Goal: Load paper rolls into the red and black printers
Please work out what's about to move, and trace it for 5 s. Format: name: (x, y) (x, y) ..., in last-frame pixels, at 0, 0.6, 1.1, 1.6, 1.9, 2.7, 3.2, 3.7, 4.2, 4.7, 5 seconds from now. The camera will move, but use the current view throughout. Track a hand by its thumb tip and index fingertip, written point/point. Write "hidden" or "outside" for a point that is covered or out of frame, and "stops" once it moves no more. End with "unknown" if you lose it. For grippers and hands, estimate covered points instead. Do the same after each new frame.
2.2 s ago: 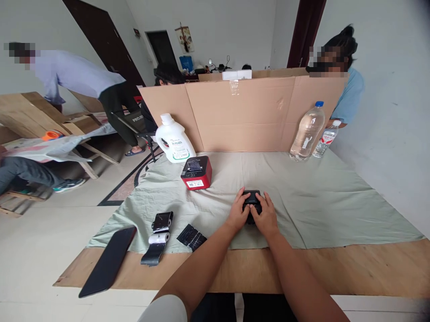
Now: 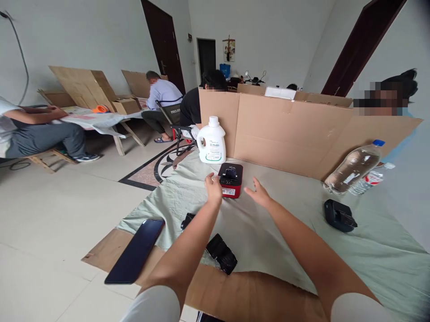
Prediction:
red and black printer: (230, 180) (265, 181) (291, 223) (290, 233) (290, 232) (292, 232) (292, 236) (289, 235) stops
black-taped paper roll: hidden hidden hidden hidden hidden (294, 229) (294, 229) (297, 225) (237, 220) (225, 227) (225, 227)
right hand: (246, 187)/(253, 177) (269, 192)/(273, 178) (300, 244)/(302, 220) (314, 239)/(301, 227) (302, 244)/(295, 244) (306, 247)/(306, 231) (313, 246)/(302, 234) (306, 242)/(305, 230) stops

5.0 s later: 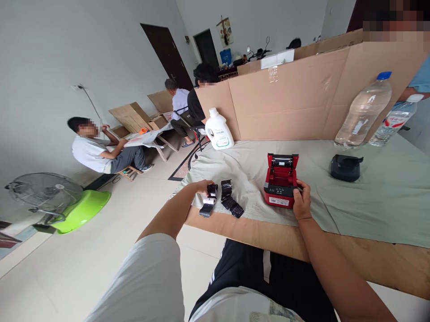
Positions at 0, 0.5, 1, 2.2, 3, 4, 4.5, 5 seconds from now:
red and black printer: (281, 186) (281, 186) (284, 176) (281, 184) (281, 183) (280, 182) (279, 182) (250, 158)
black-taped paper roll: (212, 190) (227, 172) (287, 188) (283, 182) (281, 180) hidden hidden hidden
left hand: (206, 196)/(213, 187) (227, 175)/(231, 173) (284, 180)/(280, 188) (281, 183)/(282, 179) (277, 161)/(280, 158) (270, 188)/(271, 177) (267, 185)/(264, 175) unknown
right hand: (295, 189)/(297, 181) (294, 189)/(298, 181) (283, 195)/(287, 189) (282, 195)/(286, 194) (281, 195)/(283, 192) (275, 194)/(288, 182) (277, 195)/(294, 182) (247, 163)/(257, 155)

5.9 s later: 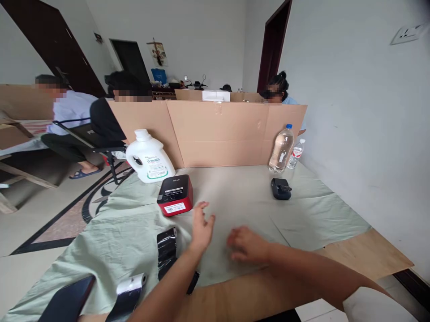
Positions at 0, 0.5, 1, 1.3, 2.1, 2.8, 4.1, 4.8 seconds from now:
small black printer: (281, 189) (279, 188) (242, 224) (242, 230) (243, 231) stops
left hand: (210, 213)/(207, 205) (235, 237)/(238, 233) (232, 236)/(236, 225) (229, 233)/(233, 225) (233, 229)/(233, 213) (232, 231)/(233, 212) (240, 221)/(241, 219) (244, 220)/(244, 212)
right hand: (233, 255)/(227, 240) (274, 192)/(285, 182) (241, 233)/(249, 212) (239, 244)/(246, 222) (246, 229)/(249, 213) (249, 229)/(252, 218) (255, 222)/(249, 217) (258, 220)/(250, 216)

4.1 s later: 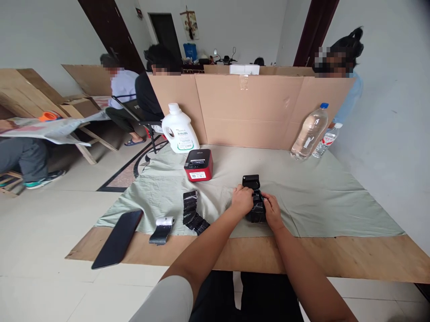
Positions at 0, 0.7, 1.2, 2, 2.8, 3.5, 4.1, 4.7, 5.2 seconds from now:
black-taped paper roll: (197, 224) (197, 224) (197, 224) (202, 224) (258, 198) (255, 196) (253, 195) hidden hidden
black-taped paper roll: (255, 195) (255, 192) (174, 229) hidden hidden (186, 220) stops
left hand: (251, 196)/(253, 194) (255, 195)/(256, 188) (176, 226)/(182, 219) (196, 215)/(203, 211) (255, 201)/(257, 192) (257, 197)/(256, 193) (244, 181)/(244, 177) (248, 194)/(253, 192) (248, 196)/(252, 190)
right hand: (265, 199)/(260, 194) (269, 198)/(261, 194) (266, 197)/(262, 194) (265, 199)/(261, 194) (257, 203)/(264, 191) (260, 204)/(257, 200) (260, 202)/(261, 203) (261, 203)/(261, 194) (260, 203)/(257, 199)

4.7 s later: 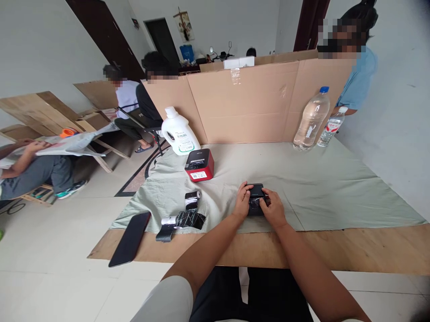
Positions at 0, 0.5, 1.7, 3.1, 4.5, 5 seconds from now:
red and black printer: (200, 165) (200, 165) (200, 165) (255, 195) stops
small black printer: (256, 199) (256, 199) (300, 164) (303, 167) stops
left hand: (248, 190)/(253, 188) (249, 192)/(253, 186) (270, 220)/(274, 207) unknown
right hand: (262, 199)/(262, 189) (261, 199)/(258, 194) (292, 168)/(307, 159) (259, 214)/(264, 192) (263, 201)/(270, 187) (269, 203)/(266, 190)

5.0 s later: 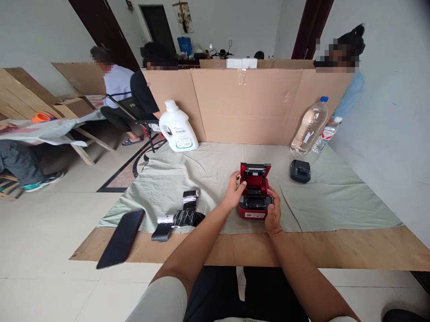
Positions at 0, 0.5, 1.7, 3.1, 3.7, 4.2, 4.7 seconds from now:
black-taped paper roll: (254, 192) (254, 195) (169, 202) stops
black-taped paper roll: (191, 198) (191, 198) (191, 198) (255, 191) stops
left hand: (245, 181)/(242, 172) (257, 193)/(256, 192) (184, 195)/(191, 188) (255, 194)/(256, 189) (252, 192)/(256, 189) (248, 182)/(254, 184) (249, 184)/(251, 175)
right hand: (272, 204)/(268, 191) (272, 203)/(268, 192) (268, 202)/(265, 193) (261, 207)/(258, 203) stops

